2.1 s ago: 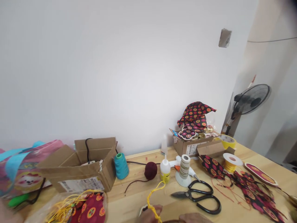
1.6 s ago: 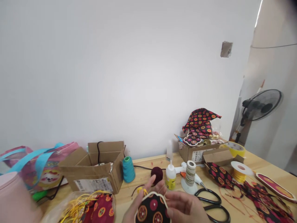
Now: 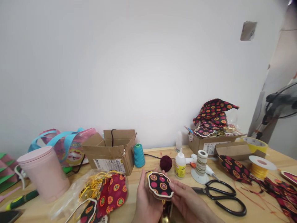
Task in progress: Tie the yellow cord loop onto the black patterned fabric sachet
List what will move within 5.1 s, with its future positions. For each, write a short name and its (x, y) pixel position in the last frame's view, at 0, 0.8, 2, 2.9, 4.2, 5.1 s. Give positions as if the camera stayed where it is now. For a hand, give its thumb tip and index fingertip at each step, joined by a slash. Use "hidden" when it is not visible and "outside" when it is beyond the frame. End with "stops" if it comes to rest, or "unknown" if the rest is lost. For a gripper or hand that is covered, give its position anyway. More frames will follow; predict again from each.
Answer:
black patterned sachet with yellow cord loop: (160, 185) (164, 180) (168, 170) (167, 177) (176, 186) (176, 189)
left hand: (151, 170)/(159, 169) (155, 170)/(159, 171) (162, 172)/(161, 164) (160, 172)/(161, 167) (170, 178)/(170, 171) (171, 180)/(172, 176)
right hand: (169, 182)/(163, 178) (171, 181)/(167, 176) (173, 182)/(170, 182) (177, 173)/(171, 169) (179, 175)/(175, 173) (176, 181)/(174, 179)

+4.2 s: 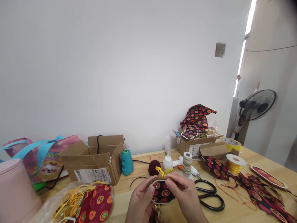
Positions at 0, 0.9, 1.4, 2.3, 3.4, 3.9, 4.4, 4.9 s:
black patterned sachet with yellow cord loop: (162, 190) (162, 193) (164, 191) (168, 190) (152, 192) (157, 177) (157, 177) (159, 179)
left hand: (156, 183)/(157, 176) (157, 185)/(158, 181) (155, 186)/(154, 173) (146, 177)/(158, 173) (145, 177)/(154, 177) (154, 181)/(154, 175) (154, 182)/(155, 174) (152, 179)/(154, 176)
right hand: (165, 179)/(161, 178) (162, 186)/(160, 184) (159, 197)/(158, 188) (171, 170)/(166, 177) (159, 183)/(159, 192) (164, 177)/(162, 184) (159, 190)/(158, 186) (166, 173)/(164, 186)

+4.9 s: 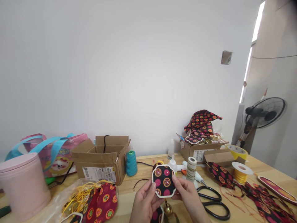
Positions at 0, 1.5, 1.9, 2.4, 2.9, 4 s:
black patterned sachet with yellow cord loop: (164, 181) (167, 205) (165, 204) (165, 205) (165, 207) (162, 187)
left hand: (157, 181)/(159, 178) (163, 187)/(164, 184) (160, 185)/(162, 184) (160, 186)/(162, 186) (161, 187)/(161, 186) (155, 181)/(158, 178)
right hand: (171, 176)/(169, 189) (164, 186)/(162, 186) (166, 184)/(162, 190) (165, 185)/(162, 194) (163, 186)/(160, 192) (169, 179)/(167, 191)

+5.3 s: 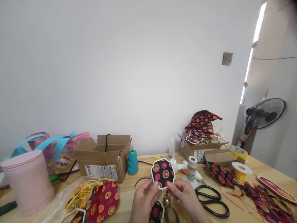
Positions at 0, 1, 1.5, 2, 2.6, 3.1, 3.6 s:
black patterned sachet with yellow cord loop: (163, 173) (162, 172) (160, 172) (167, 177) (168, 182) (167, 194) (170, 203)
right hand: (166, 182)/(167, 197) (168, 179)/(169, 189) (171, 175)/(169, 186) (179, 170)/(177, 182) (178, 170)/(176, 185) (174, 173)/(169, 185) (167, 181)/(163, 184)

